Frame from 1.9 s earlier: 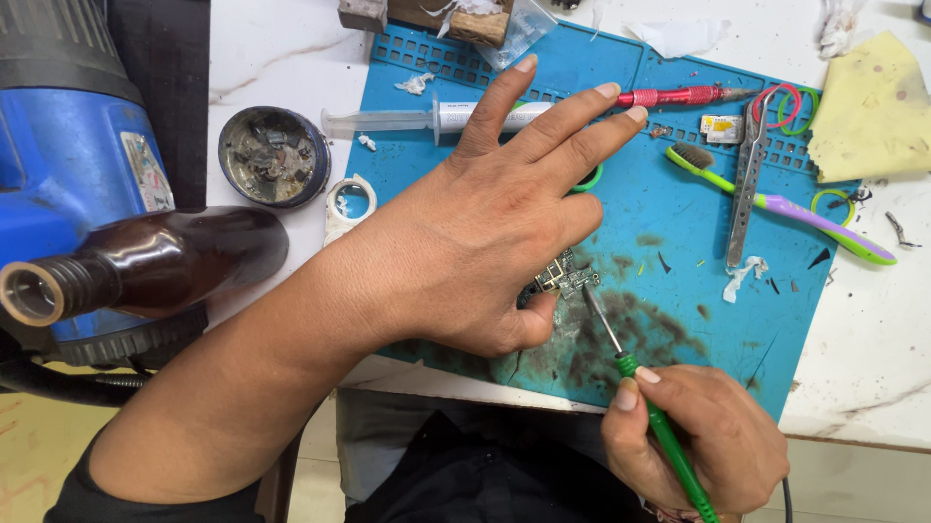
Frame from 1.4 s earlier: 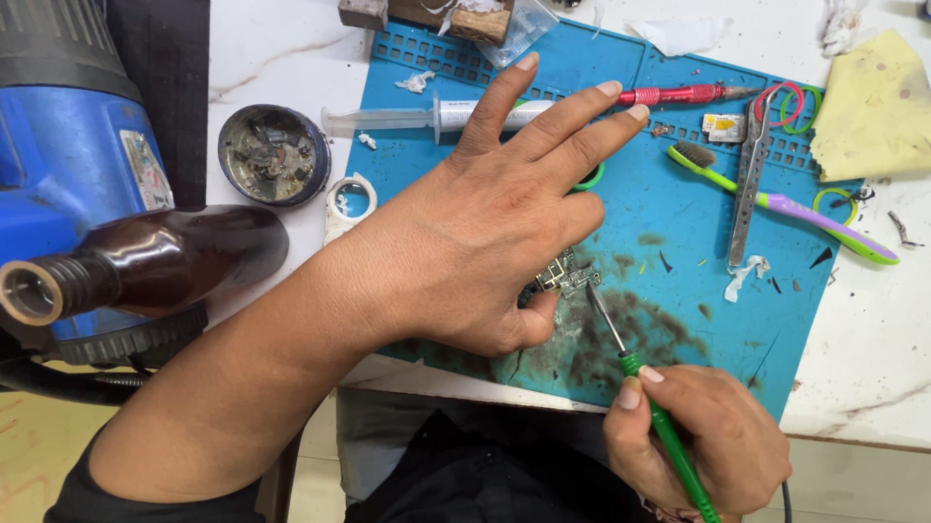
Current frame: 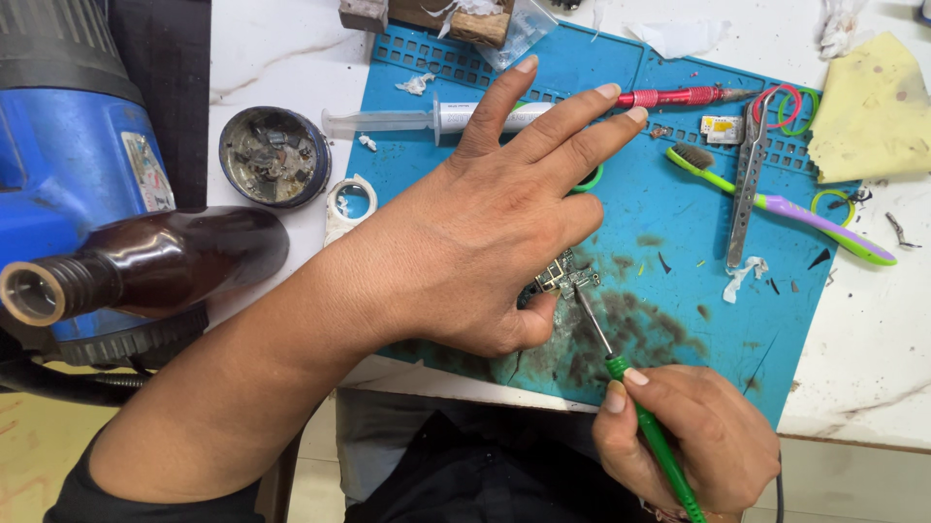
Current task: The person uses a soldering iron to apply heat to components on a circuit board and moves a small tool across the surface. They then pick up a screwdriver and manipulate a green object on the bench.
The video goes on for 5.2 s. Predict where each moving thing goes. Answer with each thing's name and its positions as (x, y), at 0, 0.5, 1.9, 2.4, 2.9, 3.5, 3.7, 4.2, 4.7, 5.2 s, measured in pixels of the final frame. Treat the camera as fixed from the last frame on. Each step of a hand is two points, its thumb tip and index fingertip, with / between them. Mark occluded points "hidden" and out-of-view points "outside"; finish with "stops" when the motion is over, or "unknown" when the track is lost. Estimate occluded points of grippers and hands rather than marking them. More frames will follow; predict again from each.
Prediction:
right hand: (626, 381)/(641, 377) (626, 381)/(643, 379) (627, 382)/(642, 379) (637, 370)/(653, 363) (626, 381)/(641, 378) (631, 381)/(643, 378) (639, 373)/(655, 366) (626, 376)/(643, 374) stops

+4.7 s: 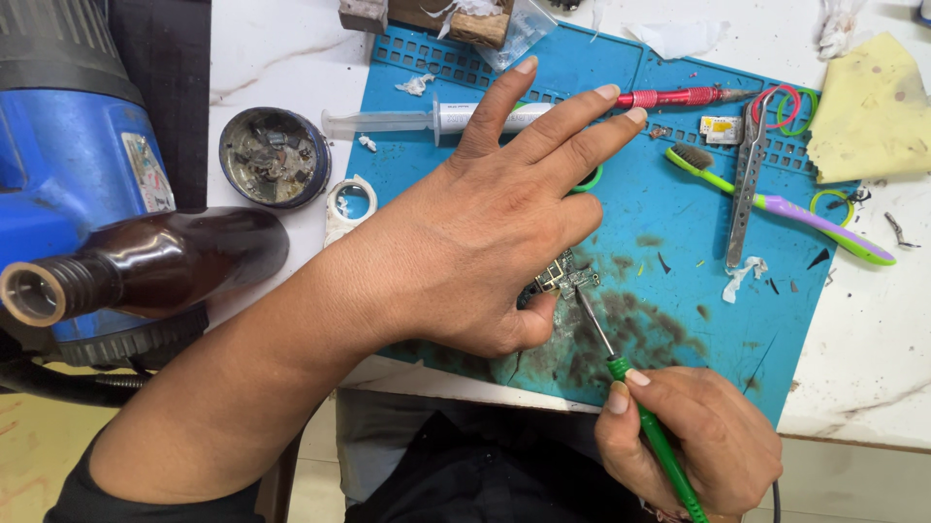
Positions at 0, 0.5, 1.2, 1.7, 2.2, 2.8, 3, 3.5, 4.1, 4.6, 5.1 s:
right hand: (626, 375)/(642, 371) (626, 374)/(641, 373) (627, 376)/(642, 372) (634, 368)/(649, 362) (628, 372)/(644, 365) (629, 374)/(645, 367) (620, 380)/(639, 377) (633, 375)/(649, 368) (632, 377)/(646, 375) (636, 373)/(650, 365) (638, 369)/(658, 361)

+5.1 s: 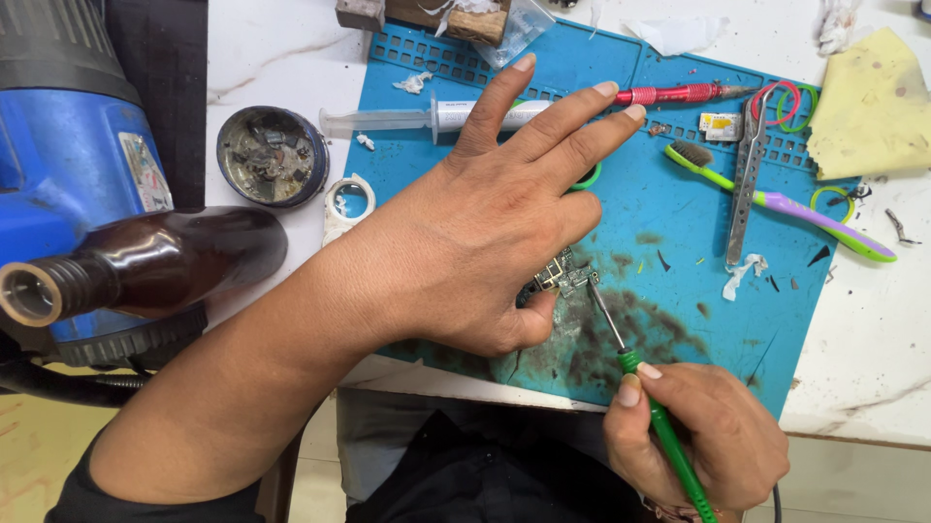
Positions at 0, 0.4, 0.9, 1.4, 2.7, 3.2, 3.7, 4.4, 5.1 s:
right hand: (636, 368)/(656, 360) (625, 378)/(639, 376) (627, 372)/(643, 368) (628, 372)/(645, 366) (629, 372)/(644, 366) (635, 371)/(651, 361) (636, 370)/(652, 360) (631, 376)/(646, 375) (625, 379)/(641, 375)

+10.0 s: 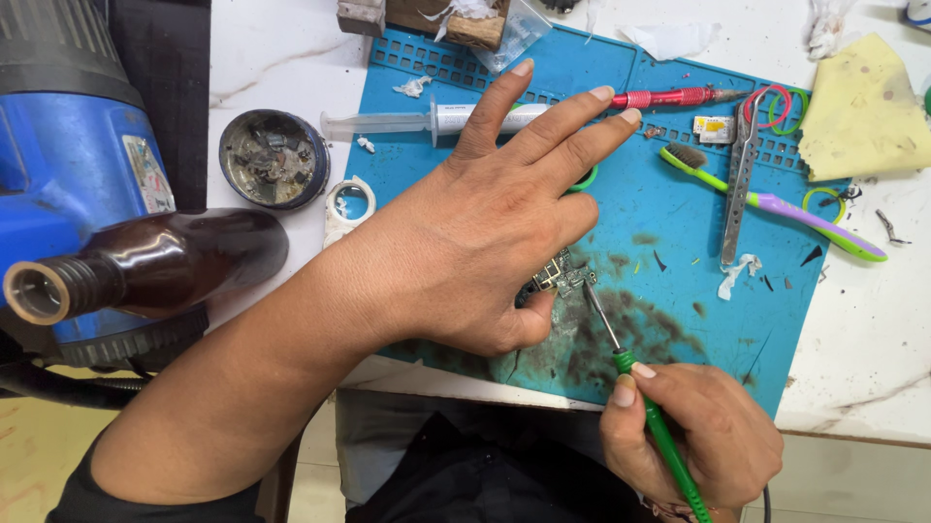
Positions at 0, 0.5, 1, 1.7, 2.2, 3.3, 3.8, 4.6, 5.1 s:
green-handled soldering iron: (652, 415) (654, 417) (675, 408) (710, 413) (691, 412) (677, 409) (675, 408) (665, 412) (664, 412)
left hand: (525, 297)/(532, 243) (524, 298)/(531, 245) (532, 299)/(542, 234) (534, 302)/(541, 242) (527, 306)/(532, 257) (537, 298)/(539, 254) (537, 297)/(546, 254) stops
right hand: (632, 374)/(643, 363) (632, 376)/(646, 364) (658, 369)/(678, 361) (680, 377)/(706, 367) (662, 373)/(686, 367) (646, 377)/(671, 370) (649, 372)/(673, 363) (629, 374)/(655, 365) (629, 376)/(652, 365)

